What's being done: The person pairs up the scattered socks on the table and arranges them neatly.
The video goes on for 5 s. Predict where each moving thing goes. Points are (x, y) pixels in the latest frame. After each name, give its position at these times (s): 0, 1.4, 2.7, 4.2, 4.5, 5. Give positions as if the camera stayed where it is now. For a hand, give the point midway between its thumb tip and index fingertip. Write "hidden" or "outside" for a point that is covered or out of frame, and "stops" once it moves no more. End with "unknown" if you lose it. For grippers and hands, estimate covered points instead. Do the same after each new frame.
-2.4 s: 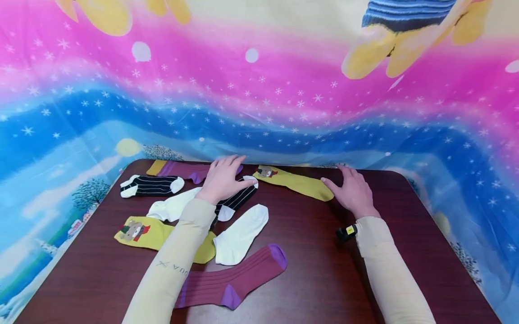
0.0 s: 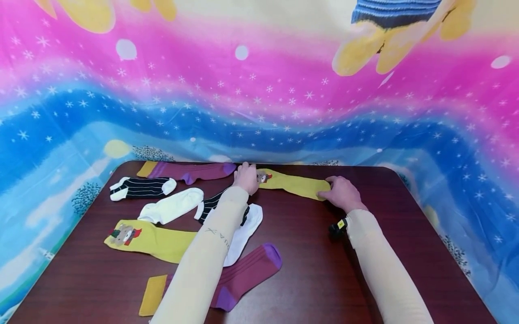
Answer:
yellow sock with bear print: (293, 184) (301, 185) (326, 180) (352, 176) (350, 183) (347, 190)
left hand: (259, 174) (271, 172) (293, 172) (316, 171) (314, 179) (311, 189)
right hand: (325, 188) (335, 182) (367, 172) (398, 176) (394, 181) (389, 190)

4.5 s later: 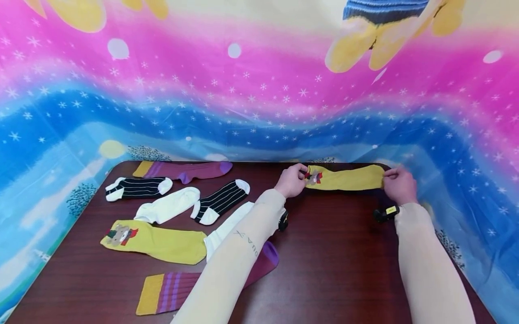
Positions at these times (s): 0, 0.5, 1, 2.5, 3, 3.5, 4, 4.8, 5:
yellow sock with bear print: (345, 180) (342, 186) (341, 187) (343, 185) (336, 190) stops
left hand: (310, 176) (307, 186) (305, 189) (312, 174) (310, 168) (298, 168) (288, 170) unknown
right hand: (389, 177) (385, 186) (381, 187) (380, 175) (373, 164) (353, 160) (335, 163) unknown

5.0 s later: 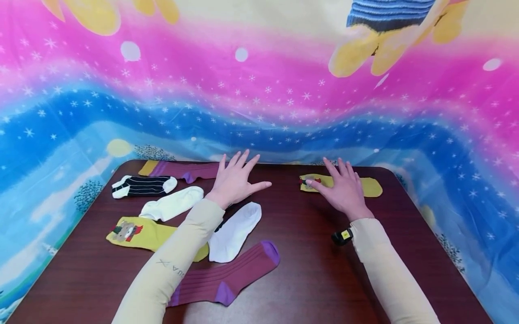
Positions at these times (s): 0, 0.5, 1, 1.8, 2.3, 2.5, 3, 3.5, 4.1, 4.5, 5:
left hand: (267, 169) (256, 168) (244, 173) (227, 176) (212, 185) (204, 187) (179, 193) (161, 198) (145, 212) (139, 219) (128, 226)

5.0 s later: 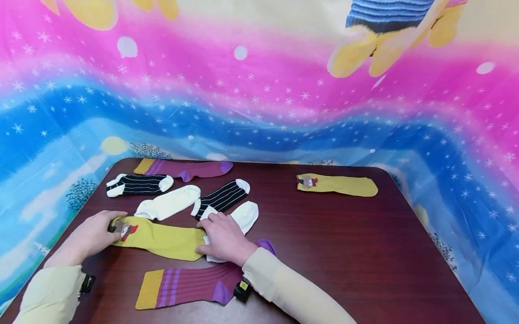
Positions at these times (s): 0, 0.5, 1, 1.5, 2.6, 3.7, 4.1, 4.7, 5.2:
yellow sock with bear print: (157, 238) (157, 239) (158, 240) (161, 238) (161, 228) (192, 195) (205, 190) (215, 188) (227, 185)
left hand: (124, 226) (123, 229) (121, 235) (124, 234) (119, 222) (147, 192) (154, 185) (170, 186) (186, 182)
right hand: (199, 239) (199, 241) (199, 246) (198, 243) (195, 240) (221, 205) (234, 196) (252, 187) (266, 181)

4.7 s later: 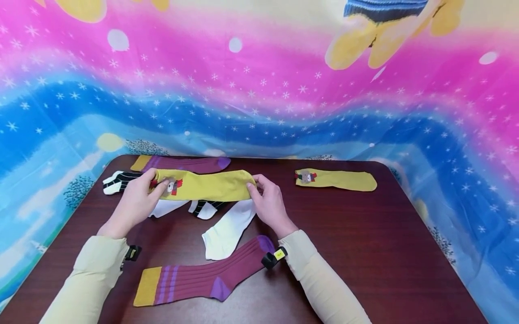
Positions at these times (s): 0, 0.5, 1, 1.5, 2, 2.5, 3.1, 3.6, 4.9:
yellow sock with bear print: (204, 186) (219, 183) (227, 181) (236, 176) (251, 170) (264, 166) (274, 162) (291, 158) (326, 157)
left hand: (166, 183) (183, 179) (189, 178) (199, 174) (215, 165) (229, 161) (239, 159) (253, 160) (285, 153)
right hand: (249, 183) (264, 177) (272, 175) (282, 169) (295, 163) (307, 158) (318, 152) (337, 148) (371, 149)

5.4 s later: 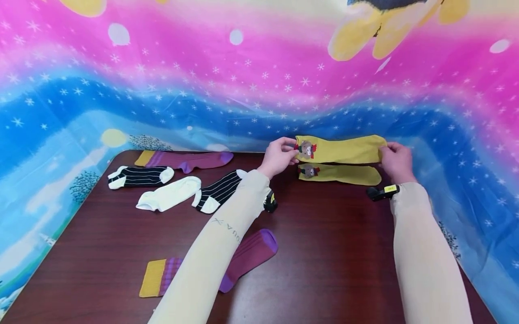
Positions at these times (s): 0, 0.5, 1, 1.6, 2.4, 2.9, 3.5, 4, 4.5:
yellow sock with bear print: (341, 151) (345, 160) (347, 168) (344, 170) (339, 173) (340, 174) (335, 167) stops
left hand: (301, 146) (307, 156) (310, 166) (310, 171) (310, 176) (309, 175) (305, 172) (305, 168) (302, 157)
right hand: (384, 144) (389, 151) (390, 164) (384, 166) (381, 175) (377, 183) (372, 173) (373, 170) (373, 159)

